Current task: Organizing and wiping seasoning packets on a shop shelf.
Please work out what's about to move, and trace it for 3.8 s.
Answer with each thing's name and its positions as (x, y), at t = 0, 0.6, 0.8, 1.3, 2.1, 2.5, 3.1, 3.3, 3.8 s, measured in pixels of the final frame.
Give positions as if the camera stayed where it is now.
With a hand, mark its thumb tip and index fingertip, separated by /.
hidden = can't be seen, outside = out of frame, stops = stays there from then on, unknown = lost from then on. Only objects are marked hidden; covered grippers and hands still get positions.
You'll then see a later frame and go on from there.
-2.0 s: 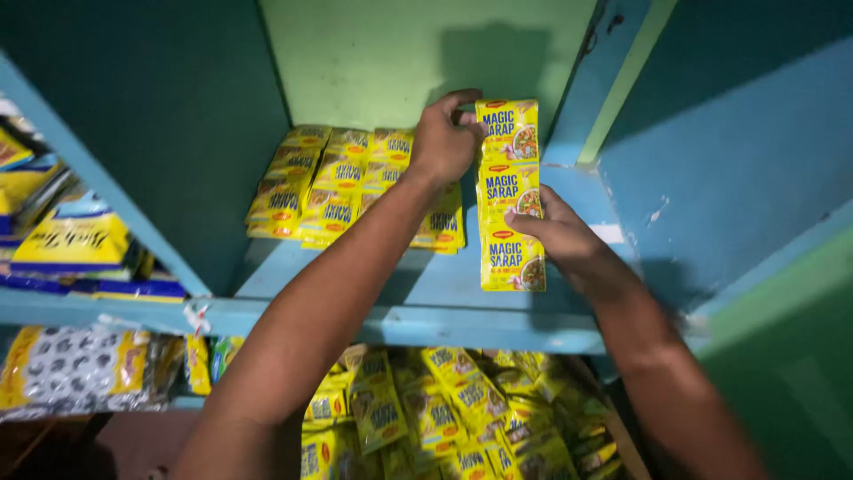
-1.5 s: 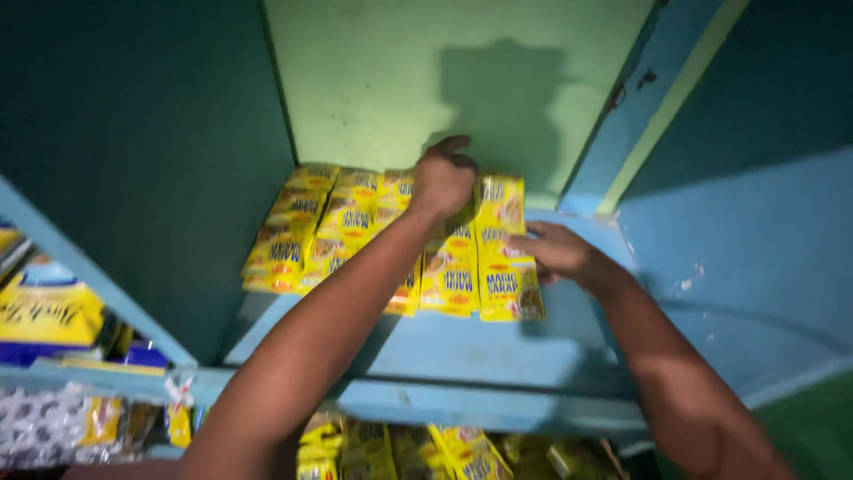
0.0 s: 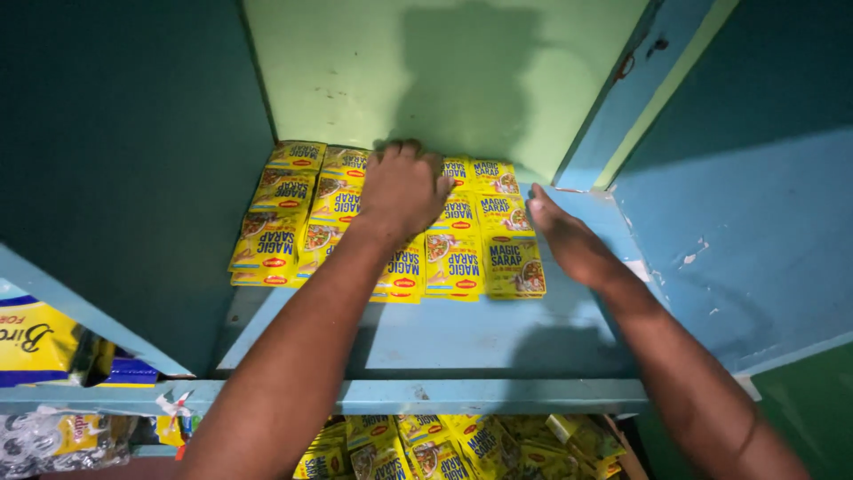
left hand: (446, 179)/(433, 163) (442, 179)/(434, 163) (463, 186)/(471, 162) outside outside outside outside outside outside
right hand: (528, 198)/(532, 184) (644, 177)/(633, 175) (651, 207)/(646, 203) (622, 319)/(613, 284) outside outside outside outside outside

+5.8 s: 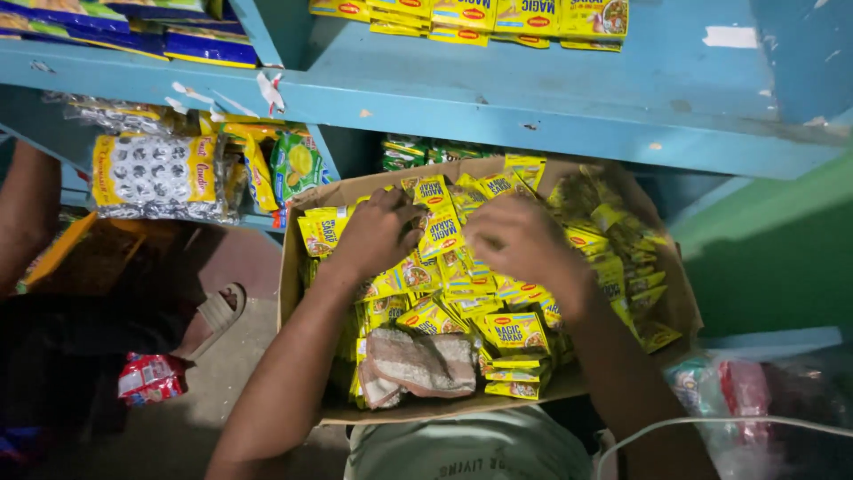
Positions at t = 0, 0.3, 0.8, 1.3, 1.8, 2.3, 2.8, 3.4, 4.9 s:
long yellow Magic Sarap sachet strip: hidden hidden hidden (467, 255) (472, 236) (467, 220) (533, 268) (595, 268) (502, 229)
yellow Magic Sarap sachet strip: (439, 219) (439, 219) (439, 219) (439, 219) (438, 212) (404, 197) (432, 210) (405, 206) (373, 199)
left hand: (418, 237)/(419, 217) (413, 220)/(410, 206) (410, 223)/(409, 207) (438, 252)/(445, 219) (418, 212)/(423, 198) (382, 187)/(385, 176) (410, 207)/(407, 195) (345, 190)/(348, 173) (467, 300)/(470, 304)
right hand: (474, 230)/(471, 233) (446, 274)/(433, 245) (461, 245)/(450, 243) (470, 237)/(460, 229) (475, 228)/(472, 203) (474, 238)/(483, 184) (576, 250)/(550, 222) (653, 266)/(597, 207) (508, 230)/(510, 241)

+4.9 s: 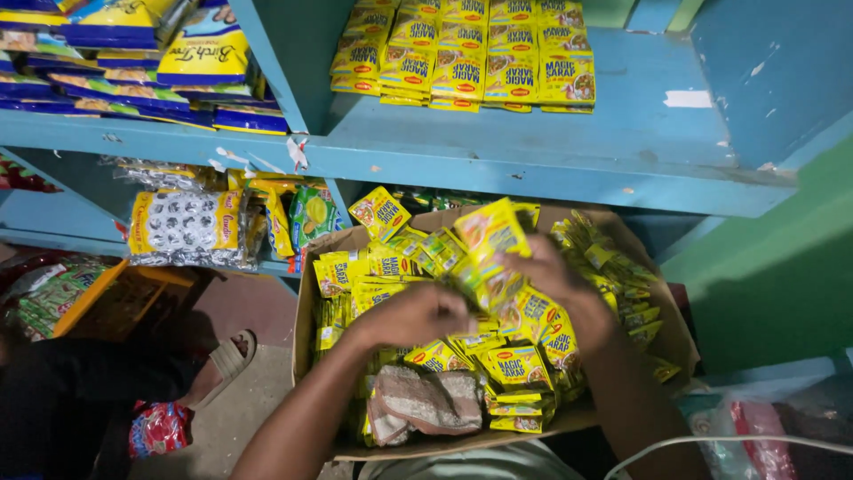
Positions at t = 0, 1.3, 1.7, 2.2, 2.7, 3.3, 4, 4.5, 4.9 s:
long yellow Magic Sarap sachet strip: (493, 256) (504, 236) (483, 233) (489, 233) (492, 234) (507, 233) (480, 243) (493, 241) (479, 240)
brown and white striped cloth: (424, 404) (440, 262) (456, 277) (461, 271) (451, 277) (441, 288) (436, 291) (444, 285) (455, 277)
left hand: (462, 320)/(465, 325) (420, 222)/(423, 205) (445, 241)/(422, 233) (466, 261)/(444, 250) (441, 250)/(428, 245) (415, 250)/(420, 252) (403, 223)/(401, 261) (440, 248)/(408, 254) (482, 285)/(456, 261)
right hand: (498, 256)/(501, 267) (503, 226)/(503, 235) (473, 243)/(474, 244) (485, 246)/(482, 243) (472, 256)/(478, 242) (503, 239)/(500, 231) (469, 258)/(479, 244) (470, 232)/(483, 240) (475, 237)/(472, 251)

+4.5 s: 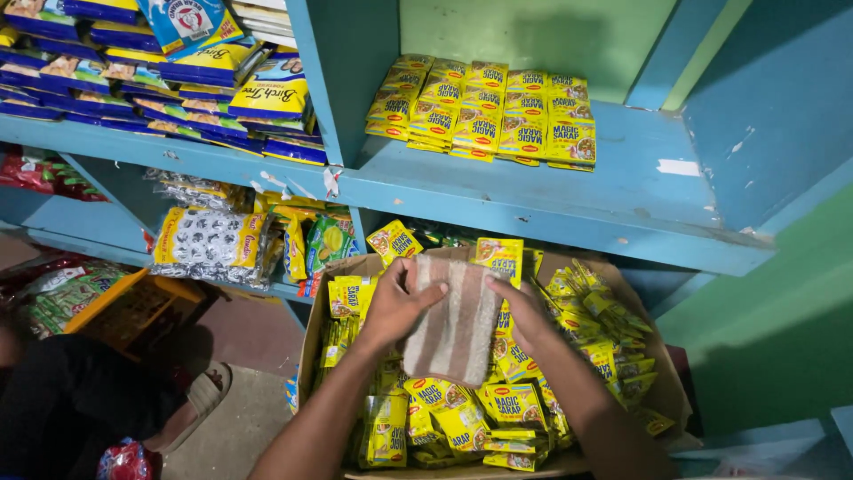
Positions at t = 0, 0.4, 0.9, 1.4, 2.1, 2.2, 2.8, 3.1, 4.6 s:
long yellow Magic Sarap sachet strip: (500, 284) (486, 282) (471, 295) (470, 319) (462, 306) (468, 313) (465, 313) (478, 293) (472, 300)
brown and white striped cloth: (450, 320) (462, 313) (427, 289) (443, 285) (423, 288) (447, 290) (450, 295) (456, 312) (431, 288)
left hand: (451, 285)/(421, 287) (486, 323)/(464, 298) (430, 285)/(418, 270) (452, 293)/(451, 270) (435, 293)/(432, 272) (458, 307)/(458, 287) (460, 311)/(471, 294) (467, 320)/(479, 304) (439, 297)/(448, 276)
right hand: (479, 273)/(490, 283) (483, 279)/(479, 292) (495, 279)/(473, 264) (510, 281)/(462, 273) (513, 273)/(455, 264) (514, 276)/(466, 265) (507, 272)/(457, 263) (537, 263)/(483, 254) (476, 327)/(467, 275)

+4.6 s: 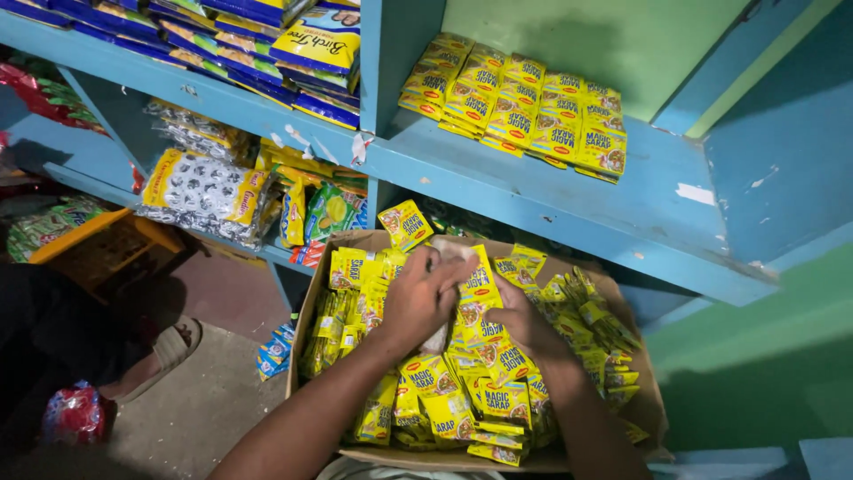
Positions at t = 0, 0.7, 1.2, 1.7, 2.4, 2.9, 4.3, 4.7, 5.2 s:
long yellow Magic Sarap sachet strip: (477, 296) (475, 306) (475, 300) (491, 284) (489, 298) (460, 279) (475, 348) (486, 340) (478, 334)
brown and white striped cloth: (446, 277) (450, 284) (477, 301) (438, 282) (454, 310) (422, 323) (460, 281) (487, 304) (468, 283)
left hand: (453, 288)/(466, 268) (456, 292)/(470, 273) (476, 322)/(493, 308) (441, 290)/(453, 259) (472, 294)/(465, 257) (446, 273)/(446, 252) (471, 290)/(472, 269) (490, 324)/(504, 311) (479, 302)/(487, 290)
right hand: (479, 323)/(475, 271) (477, 326)/(468, 274) (478, 324)/(479, 273) (519, 288)/(493, 255) (487, 292)/(488, 280) (479, 355)/(469, 318) (505, 280)/(480, 282) (535, 278)/(495, 279) (531, 283)/(486, 277)

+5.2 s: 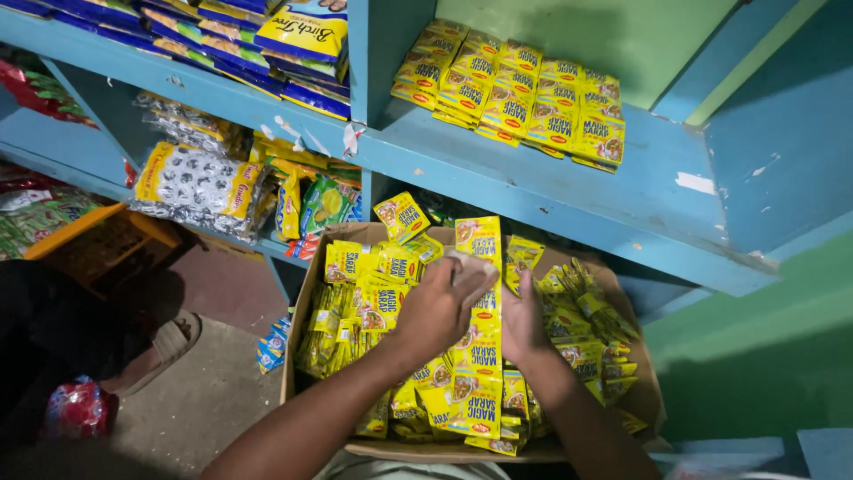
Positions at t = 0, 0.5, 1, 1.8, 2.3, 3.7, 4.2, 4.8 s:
long yellow Magic Sarap sachet strip: (478, 327) (493, 329) (492, 324) (497, 325) (496, 325) (481, 317) (494, 320) (484, 328)
brown and white striped cloth: (468, 277) (489, 308) (482, 291) (456, 286) (454, 302) (441, 301) (447, 278) (484, 289)
left hand: (479, 296)/(487, 284) (493, 336)/(509, 321) (493, 310)/(500, 299) (458, 290)/(463, 248) (466, 291)/(467, 270) (459, 286)/(450, 274) (449, 279)/(449, 256) (473, 310)/(492, 284)
right hand: (532, 275)/(486, 269) (543, 282)/(516, 273) (547, 279)/(516, 267) (511, 291)/(505, 278) (496, 289)/(499, 277) (493, 281)/(482, 279) (525, 265)/(503, 268) (528, 281)/(516, 276)

